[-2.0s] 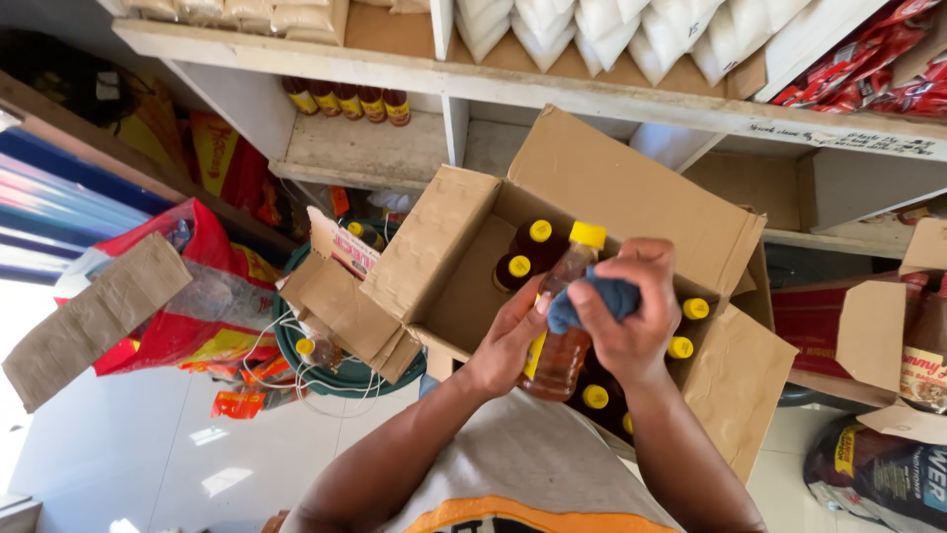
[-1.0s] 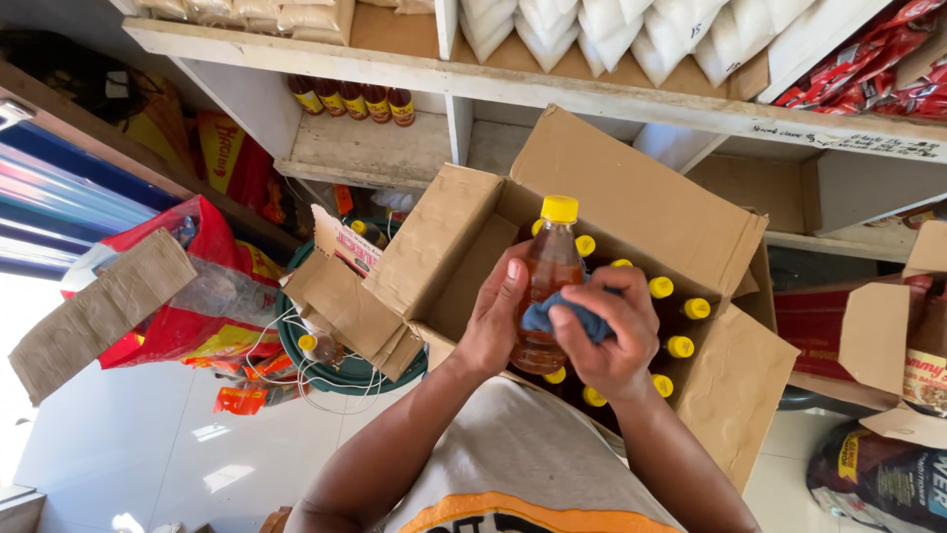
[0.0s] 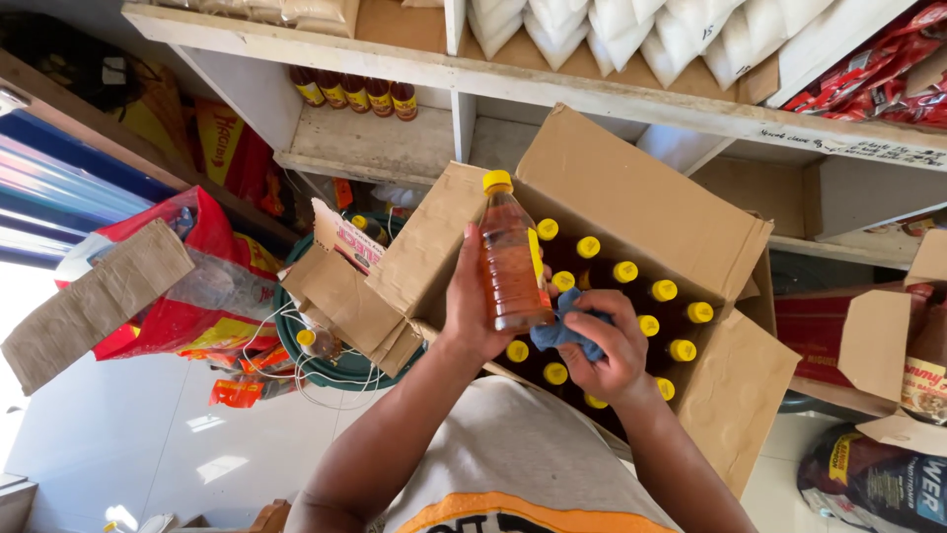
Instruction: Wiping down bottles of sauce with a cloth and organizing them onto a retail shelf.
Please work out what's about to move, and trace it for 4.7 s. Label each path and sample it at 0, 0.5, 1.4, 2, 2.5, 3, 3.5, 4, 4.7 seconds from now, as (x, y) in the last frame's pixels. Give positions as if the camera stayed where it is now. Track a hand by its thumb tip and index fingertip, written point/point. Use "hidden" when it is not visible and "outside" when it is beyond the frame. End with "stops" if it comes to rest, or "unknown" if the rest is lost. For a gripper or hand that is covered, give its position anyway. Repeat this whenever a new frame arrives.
yellow-capped sauce bottle: (512, 258) (528, 273) (549, 315) (553, 312) (548, 314) (526, 266) (520, 276) (514, 270) (517, 299)
blue cloth: (568, 330) (567, 344) (599, 284) (596, 279) (592, 275) (546, 339) (563, 316) (558, 345) (571, 339)
left hand: (466, 227)/(532, 238) (480, 244)/(546, 259) (524, 277)/(553, 267) (531, 261)/(564, 261) (528, 253)/(567, 264) (491, 216)/(537, 234) (486, 221)/(536, 235) (470, 215)/(522, 221) (498, 242)/(536, 250)
right hand: (548, 340)/(570, 322) (534, 366)/(551, 347) (583, 274)/(596, 255) (579, 269)/(592, 254) (576, 267)/(590, 255) (532, 333)/(550, 313) (546, 309)/(560, 290) (539, 347)/(559, 329) (549, 341)/(576, 330)

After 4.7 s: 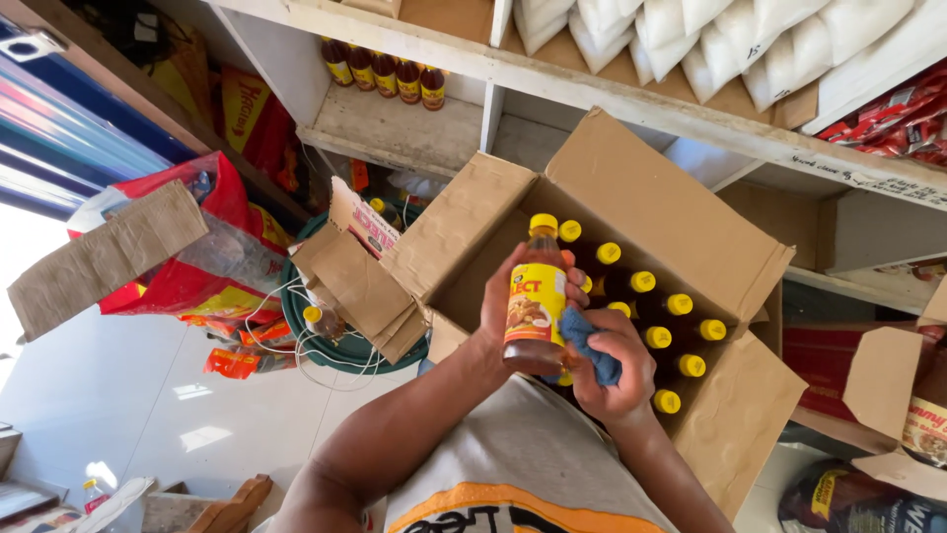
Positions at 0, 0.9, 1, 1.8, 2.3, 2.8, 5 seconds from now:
yellow-capped sauce bottle: (537, 299) (584, 358) (580, 357) (578, 354) (566, 331) (550, 318) hidden
blue cloth: (590, 345) (616, 330) (610, 342) (607, 350) (599, 336) (593, 328) (594, 343)
left hand: (525, 239)/(564, 252) (610, 396)/(611, 329) (602, 389)/(599, 330) (588, 380)/(590, 331) (578, 351)/(565, 286) (560, 336)/(547, 280) (446, 117)/(441, 107)
right hand: (568, 345)/(596, 337) (624, 321)/(614, 303) (593, 324)/(596, 322) (599, 311)/(607, 325) (591, 306)/(594, 301) (592, 279)/(594, 271) unknown

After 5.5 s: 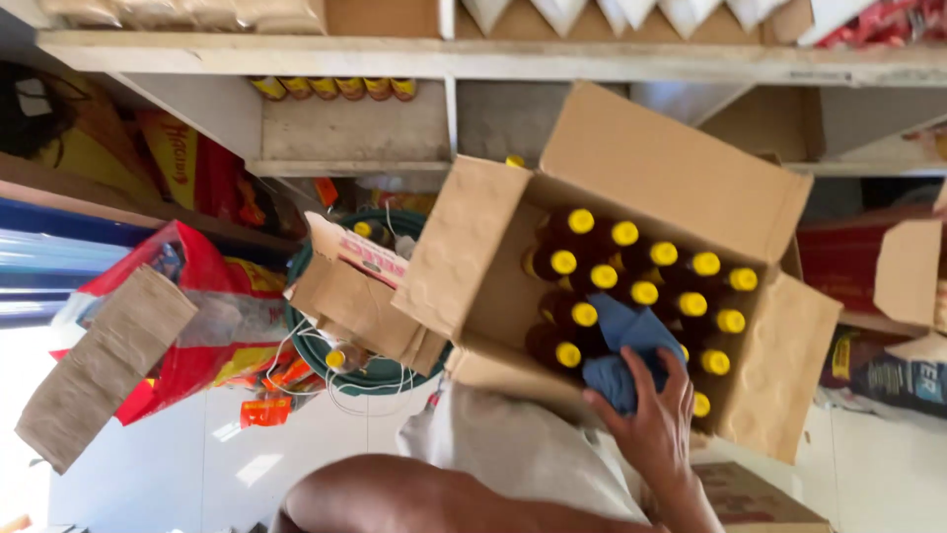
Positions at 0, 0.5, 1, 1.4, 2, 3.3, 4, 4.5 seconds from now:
blue cloth: (633, 352) (632, 372) (676, 361) (738, 348) (558, 318) (617, 338) (612, 303) (610, 352)
yellow-capped sauce bottle: (549, 264) (549, 264) (536, 274) (548, 283) (556, 389) (597, 358) (591, 327) (603, 326)
right hand: (589, 394)/(627, 350) (632, 428)/(654, 369) (701, 377)/(705, 355) (863, 402)/(792, 323) (559, 338)/(566, 276) (631, 364)/(612, 311) (594, 336)/(637, 252) (612, 377)/(615, 269)

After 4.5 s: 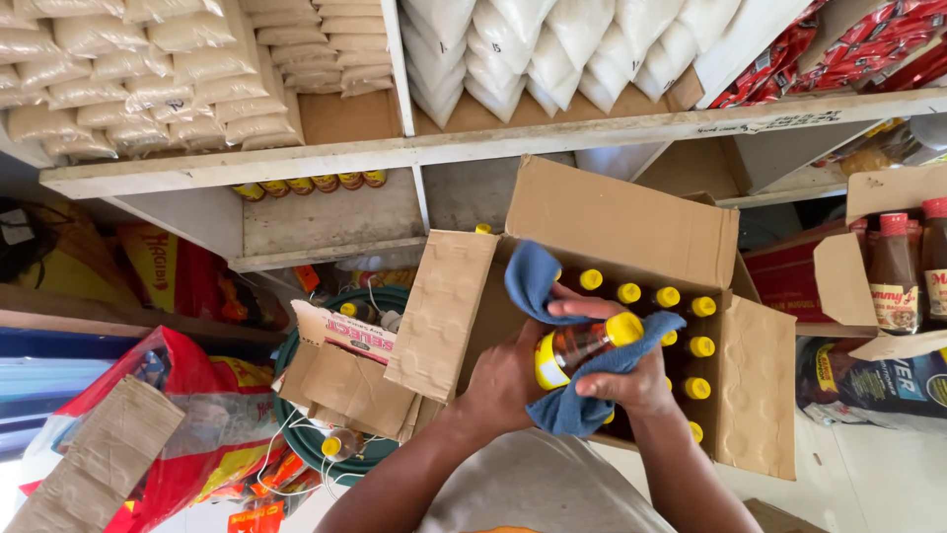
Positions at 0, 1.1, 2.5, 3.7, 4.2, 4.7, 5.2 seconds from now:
blue cloth: (589, 370) (583, 352) (568, 340) (576, 288) (587, 297) (563, 287) (558, 302)
yellow-capped sauce bottle: (582, 348) (592, 353) (548, 291) (564, 288) (560, 278) (541, 270) (520, 266)
left hand: (575, 390)/(548, 327) (587, 392)/(589, 358) (545, 314)/(544, 262) (549, 313)/(547, 263) (537, 292)/(545, 255) (515, 279)/(532, 247) (485, 258)/(545, 252)
right hand: (590, 390)/(578, 295) (599, 310)/(625, 289) (583, 346)/(592, 260) (529, 320)/(544, 295) (571, 295)/(606, 233) (542, 318)/(544, 258) (553, 327)/(575, 284)

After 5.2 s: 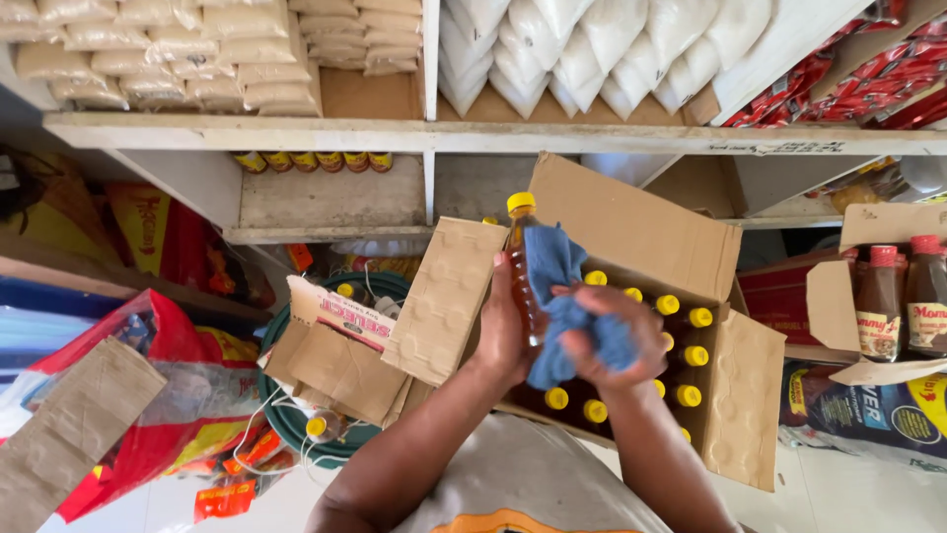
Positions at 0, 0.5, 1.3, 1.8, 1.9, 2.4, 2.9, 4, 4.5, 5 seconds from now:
blue cloth: (570, 308) (596, 326) (572, 339) (582, 338) (561, 329) (594, 357) (571, 341) (556, 350) (582, 350) (540, 353)
yellow-capped sauce bottle: (530, 271) (544, 283) (552, 280) (569, 286) (552, 284) (564, 310) (555, 292) (541, 290) (553, 306) (509, 274)
left hand: (497, 260)/(556, 259) (543, 271)/(557, 251) (526, 270)/(554, 261) (538, 280)/(565, 260) (515, 266)/(558, 257) (546, 293)/(561, 269) (555, 293)/(551, 270) (550, 300)/(538, 261) (568, 325)/(532, 233) (475, 242)/(510, 219)
right hand: (563, 333)/(587, 292) (598, 355)/(618, 308) (565, 329)/(594, 272) (569, 316)/(594, 261) (552, 339)/(579, 284) (586, 310)/(589, 263) (564, 332)/(589, 273) (577, 311)/(575, 267) (610, 282)/(578, 254) (557, 335)/(549, 280)

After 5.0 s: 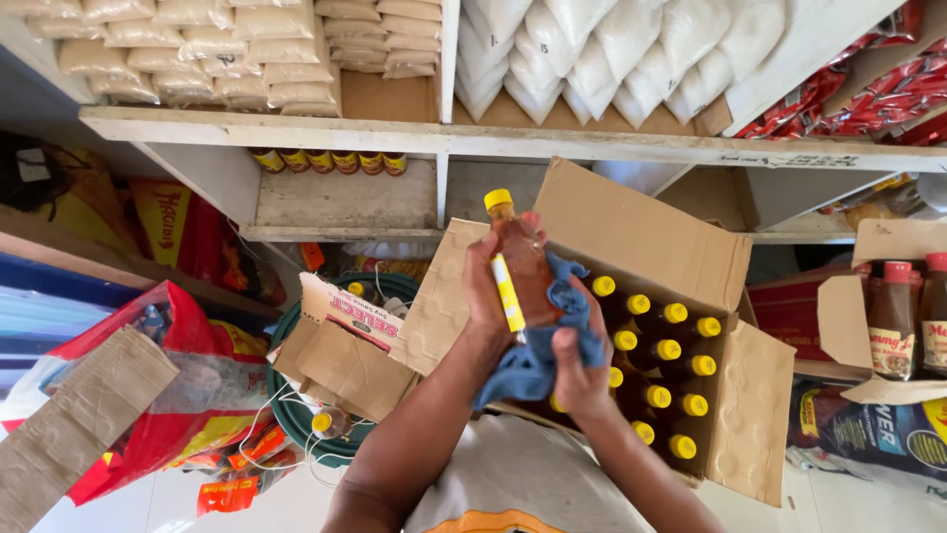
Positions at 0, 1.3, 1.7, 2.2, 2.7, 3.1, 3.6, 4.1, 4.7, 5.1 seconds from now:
blue cloth: (547, 348) (576, 355) (551, 370) (532, 362) (539, 373) (537, 370) (531, 375) (534, 388) (554, 358) (563, 371)
yellow-capped sauce bottle: (518, 269) (546, 300) (562, 299) (567, 305) (540, 277) (540, 268) (539, 273) (529, 275) (553, 285) (569, 303)
left hand: (486, 236)/(521, 214) (532, 269)/(554, 243) (590, 308)/(556, 248) (603, 316)/(565, 261) (585, 281)/(533, 238) (566, 280)/(528, 228) (574, 283)/(529, 239) (566, 272)/(516, 234) (583, 293)/(540, 248) (593, 317)/(560, 268)
right hand: (565, 330)/(559, 276) (621, 304)/(574, 281) (596, 300)/(564, 282) (585, 304)/(555, 288) (576, 301)/(536, 290) (561, 308)/(541, 296) (571, 312)/(533, 305) (530, 345)/(522, 309) (632, 293)/(554, 279) (632, 300)/(578, 287)

